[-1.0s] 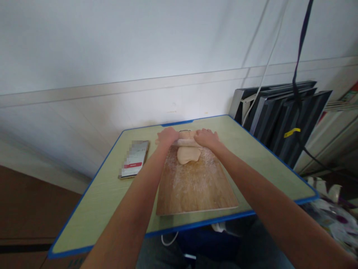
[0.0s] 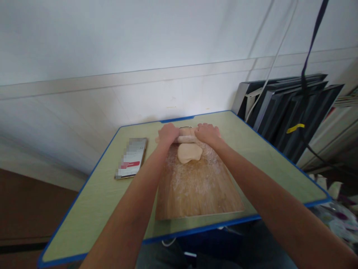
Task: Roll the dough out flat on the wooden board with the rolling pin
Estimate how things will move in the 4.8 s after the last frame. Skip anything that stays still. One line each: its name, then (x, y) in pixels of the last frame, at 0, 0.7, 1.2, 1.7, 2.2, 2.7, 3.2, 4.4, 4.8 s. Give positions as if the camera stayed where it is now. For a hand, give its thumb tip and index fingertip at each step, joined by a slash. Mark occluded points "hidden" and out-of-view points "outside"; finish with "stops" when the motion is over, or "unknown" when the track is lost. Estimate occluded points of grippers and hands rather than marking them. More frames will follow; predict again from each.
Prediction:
left hand: (176, 129)/(174, 130) (177, 131)/(175, 133) (179, 132)/(175, 132) (178, 132)/(176, 132) (179, 133)/(176, 135) (179, 134)/(176, 137) (179, 135)/(175, 139) (179, 138)/(173, 144) (171, 136)/(169, 139)
right hand: (198, 130)/(198, 130) (199, 132)/(198, 130) (200, 132)/(198, 131) (199, 133)/(199, 130) (199, 133)/(200, 129) (199, 134)/(200, 130) (199, 137)/(199, 134) (197, 139)/(200, 144) (199, 136)/(195, 135)

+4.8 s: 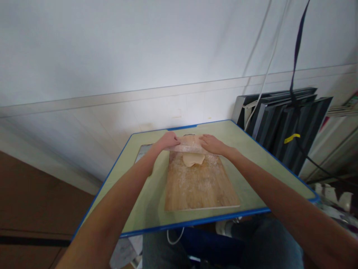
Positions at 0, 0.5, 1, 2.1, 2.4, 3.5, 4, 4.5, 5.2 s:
wooden rolling pin: (191, 149) (191, 149) (192, 149) (192, 152) (192, 152) (192, 158) (192, 160) (193, 162) (193, 166)
right hand: (201, 143)/(198, 141) (199, 141)/(201, 138) (202, 136)/(206, 136) (205, 145)/(205, 140) (205, 147)/(203, 145) (204, 151)/(205, 153) (205, 154)/(206, 157) (206, 158)/(205, 154) (205, 164)/(206, 157)

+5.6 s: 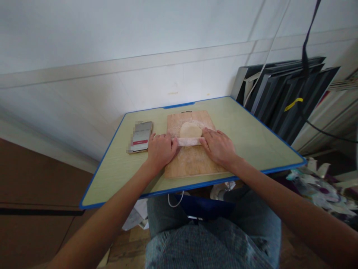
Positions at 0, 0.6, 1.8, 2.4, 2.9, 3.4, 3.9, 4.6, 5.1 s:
wooden rolling pin: (189, 142) (189, 146) (198, 127) (199, 126) (191, 137) (192, 133) (192, 136) (194, 143) (194, 145)
left hand: (176, 139)/(170, 141) (175, 143)/(171, 147) (187, 148)/(193, 129) (195, 149)/(191, 137) (172, 122)/(173, 122) (182, 127)/(183, 127) (183, 127)/(183, 122) (184, 137)/(183, 128) (184, 139)/(183, 130)
right hand: (201, 139)/(202, 131) (200, 144)/(202, 135) (212, 140)/(216, 142) (212, 140)/(216, 142) (206, 141)/(211, 139) (204, 123)/(202, 123) (205, 130)/(203, 125) (206, 142)/(204, 131) (205, 143)/(203, 131)

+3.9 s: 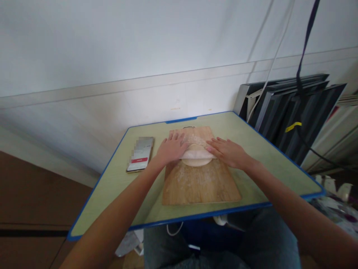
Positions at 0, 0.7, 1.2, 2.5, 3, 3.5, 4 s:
wooden rolling pin: (195, 155) (197, 164) (197, 166) (195, 150) (197, 158) (195, 148) (195, 149)
left hand: (186, 145)/(185, 139) (186, 157)/(185, 146) (186, 159)/(185, 148) (180, 133)/(178, 139) (184, 151)/(182, 151) (182, 140)/(179, 146) (182, 143)/(180, 147)
right hand: (209, 150)/(206, 142) (210, 164)/(207, 150) (209, 165)/(206, 151) (206, 133)/(209, 138) (210, 148)/(207, 146) (206, 136)/(207, 140) (205, 140)/(205, 144)

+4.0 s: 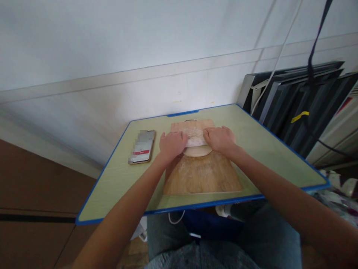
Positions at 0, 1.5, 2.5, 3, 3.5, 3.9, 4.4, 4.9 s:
left hand: (183, 135)/(181, 140) (183, 131)/(182, 136) (182, 129)/(181, 133) (182, 128)/(181, 132) stops
right hand: (206, 132)/(207, 136) (204, 128)/(204, 131) (203, 127)/(204, 130) (202, 127)/(202, 129) (201, 127)/(201, 129) (201, 128)/(201, 131) (201, 127)/(200, 129) (200, 126)/(199, 127)

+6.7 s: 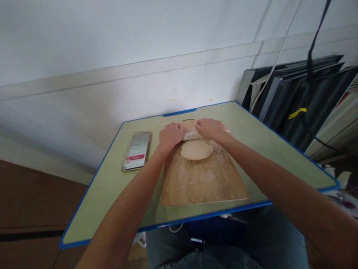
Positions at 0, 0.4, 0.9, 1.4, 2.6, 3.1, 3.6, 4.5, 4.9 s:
wooden rolling pin: (194, 135) (193, 136) (193, 137) (194, 139) (194, 143) (196, 144) (196, 144) (195, 147) (194, 151)
left hand: (180, 127)/(180, 130) (180, 128)/(180, 131) (181, 130)/(179, 134) (182, 134)/(180, 132) (182, 130)/(180, 131) (180, 130)/(178, 130) (178, 129)/(177, 130) (182, 133)/(181, 132) (181, 135)/(181, 137)
right hand: (198, 126)/(198, 127) (199, 126)/(198, 127) (198, 127)/(199, 131) (198, 131)/(201, 136) (203, 133)/(203, 135) (206, 136)/(205, 138) (208, 136)/(208, 138) (208, 140)/(205, 138) (207, 146)/(205, 142)

